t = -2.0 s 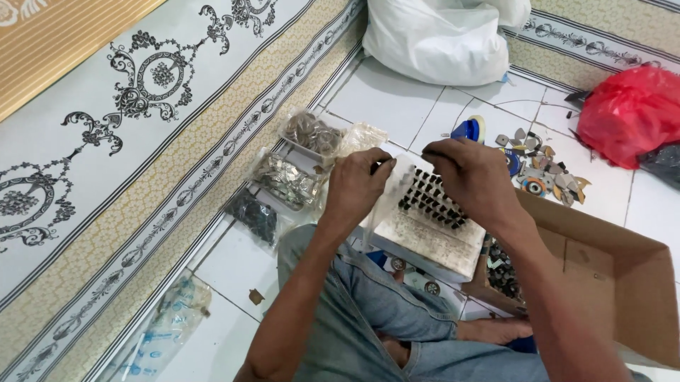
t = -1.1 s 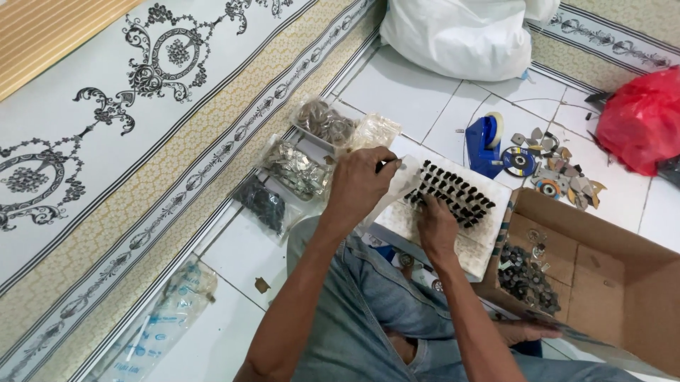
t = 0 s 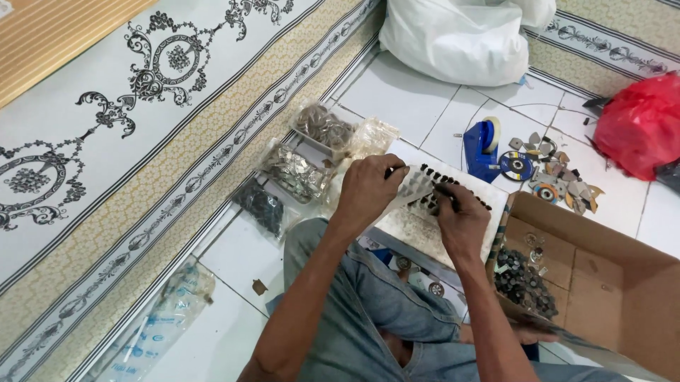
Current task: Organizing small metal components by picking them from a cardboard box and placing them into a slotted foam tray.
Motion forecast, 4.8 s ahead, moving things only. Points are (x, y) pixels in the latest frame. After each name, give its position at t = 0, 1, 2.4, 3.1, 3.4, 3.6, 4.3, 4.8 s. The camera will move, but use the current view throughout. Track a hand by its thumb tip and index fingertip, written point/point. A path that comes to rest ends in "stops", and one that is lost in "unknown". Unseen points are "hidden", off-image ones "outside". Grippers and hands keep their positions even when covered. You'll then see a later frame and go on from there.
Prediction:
small clear plastic bag: (406, 193) (408, 191) (409, 190) (429, 193) (420, 203) (411, 194) (404, 186) (422, 196)
left hand: (401, 172)/(406, 173) (400, 172)/(404, 176) (402, 172)/(407, 173) (422, 177)/(425, 174) (422, 177)/(426, 175) (411, 170)/(414, 169) (392, 170)/(397, 172) (416, 177)/(419, 176)
right hand: (442, 193)/(440, 185) (424, 204)/(417, 196) (415, 216)/(420, 207) (478, 197)/(491, 187) (438, 191)/(439, 183) (450, 189)/(446, 180) (412, 206)/(408, 193) (448, 196)/(456, 186)

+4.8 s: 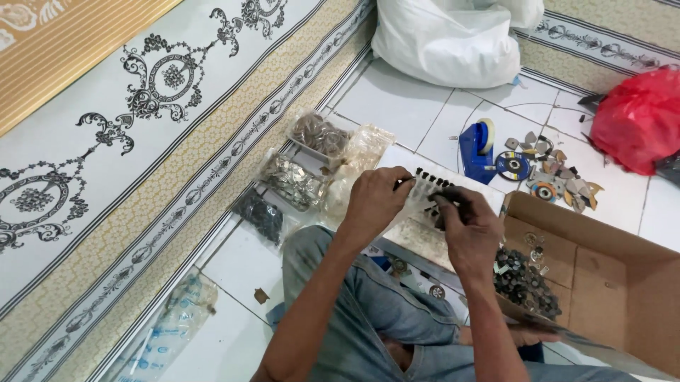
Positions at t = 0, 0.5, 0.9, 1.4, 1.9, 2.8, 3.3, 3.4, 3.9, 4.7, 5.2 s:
small clear plastic bag: (415, 202) (400, 194) (396, 193) (404, 195) (421, 211) (439, 204) (438, 202) (441, 203) (441, 207) (443, 202) (445, 192)
left hand: (409, 183)/(412, 181) (394, 175)/(398, 172) (385, 177)/(389, 176) (395, 178)/(399, 178) (426, 183)/(429, 179) (435, 183)/(437, 184) (434, 183)/(437, 183) (434, 182)/(439, 184) (435, 188)/(441, 184) (436, 183)/(439, 185) (437, 176)/(440, 176)
right hand: (442, 200)/(449, 190) (451, 190)/(447, 180) (404, 209)/(404, 207) (435, 205)/(435, 196) (447, 195)/(443, 182) (481, 232)/(480, 225) (485, 232)/(487, 224) (493, 222)/(498, 215) (473, 195)/(469, 183) (485, 229)/(483, 218) (504, 221)/(502, 214)

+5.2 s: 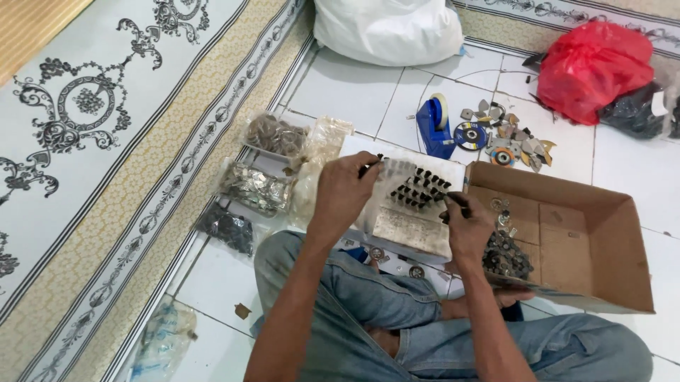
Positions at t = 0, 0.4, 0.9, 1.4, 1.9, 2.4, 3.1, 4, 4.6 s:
small clear plastic bag: (387, 184) (402, 194) (401, 190) (401, 191) (400, 191) (401, 192) (400, 193) (406, 190) (401, 198)
left hand: (376, 169)/(380, 167) (390, 180)/(394, 175) (388, 178)/(392, 173) (385, 177)/(390, 173) (387, 177)/(390, 176) (387, 177)/(393, 176) (389, 178)/(392, 176) (392, 177)/(397, 178) (392, 181)/(398, 178)
right hand: (454, 199)/(451, 193) (432, 180)/(433, 169) (447, 171)/(450, 163) (433, 204)/(429, 197) (431, 206)/(429, 201) (437, 188)/(445, 178) (419, 213)/(424, 204) (453, 201)/(451, 196) (424, 185)/(417, 176)

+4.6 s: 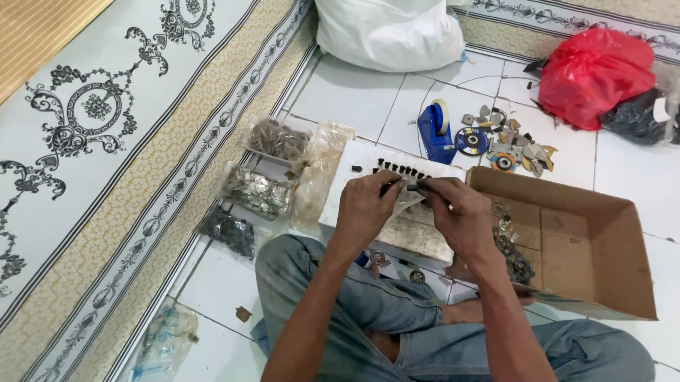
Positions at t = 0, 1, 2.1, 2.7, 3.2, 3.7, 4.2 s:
left hand: (396, 185)/(402, 182) (386, 182)/(391, 180) (389, 182)/(394, 179) (380, 177)/(386, 179) (390, 185)/(396, 183) (388, 182)/(394, 178) (378, 177)/(385, 182)
right hand: (428, 189)/(421, 181) (411, 211)/(409, 200) (444, 187)/(440, 177) (409, 206)/(406, 198) (456, 190)/(464, 185) (441, 187)/(436, 176) (403, 203)/(399, 194)

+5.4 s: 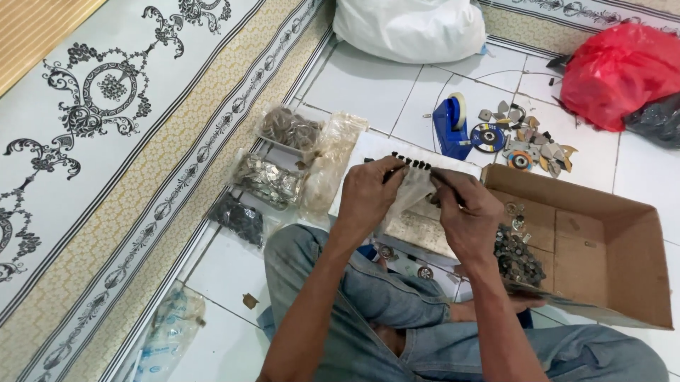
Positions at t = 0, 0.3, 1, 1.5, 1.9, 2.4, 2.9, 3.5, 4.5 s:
small clear plastic bag: (411, 193) (397, 184) (390, 180) (402, 193) (394, 184) (368, 177) (365, 177) (390, 190) (364, 187)
left hand: (400, 171)/(405, 169) (385, 162)/(389, 163) (378, 166)/(382, 167) (393, 170)/(396, 169) (379, 162)/(385, 164) (358, 162)/(361, 164) (355, 161)/(361, 163) (382, 171)/(387, 170) (348, 163)/(354, 165)
right hand: (442, 178)/(436, 166) (429, 197)/(424, 190) (410, 191)/(411, 186) (420, 176)/(422, 167) (426, 173)/(420, 159) (386, 188)/(389, 178) (391, 189)/(396, 183) (404, 180)/(403, 167) (383, 201)/(378, 189)

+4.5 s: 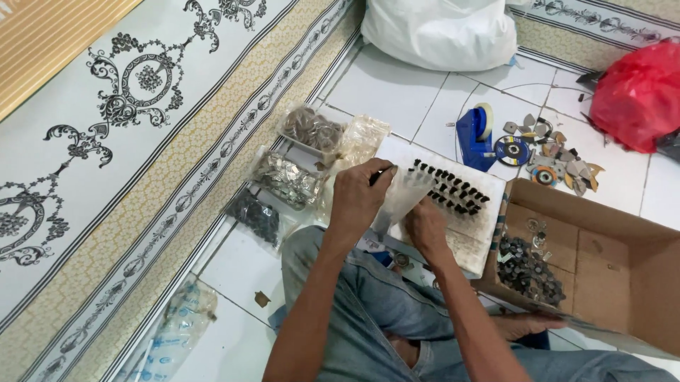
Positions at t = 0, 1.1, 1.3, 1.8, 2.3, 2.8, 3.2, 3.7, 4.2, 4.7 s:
small clear plastic bag: (403, 195) (454, 208) (459, 199) (452, 199) (456, 201) (458, 200) (468, 206) (452, 215) (446, 218) (450, 199)
left hand: (389, 171)/(394, 173) (453, 182)/(456, 180) (445, 179)/(449, 178) (441, 179)/(445, 179) (444, 179)/(448, 182) (447, 179)/(449, 182) (455, 185)/(459, 186) (453, 189)/(453, 188) (449, 195)/(453, 192) (446, 208)/(430, 200)
right hand: (411, 209)/(406, 197) (468, 193)/(464, 185) (493, 189)/(491, 179) (490, 217)/(488, 206) (490, 216)/(486, 207) (488, 219)/(483, 209) (508, 213)/(511, 207) (468, 198)/(466, 191) (462, 202)/(473, 195) (468, 195)/(464, 195)

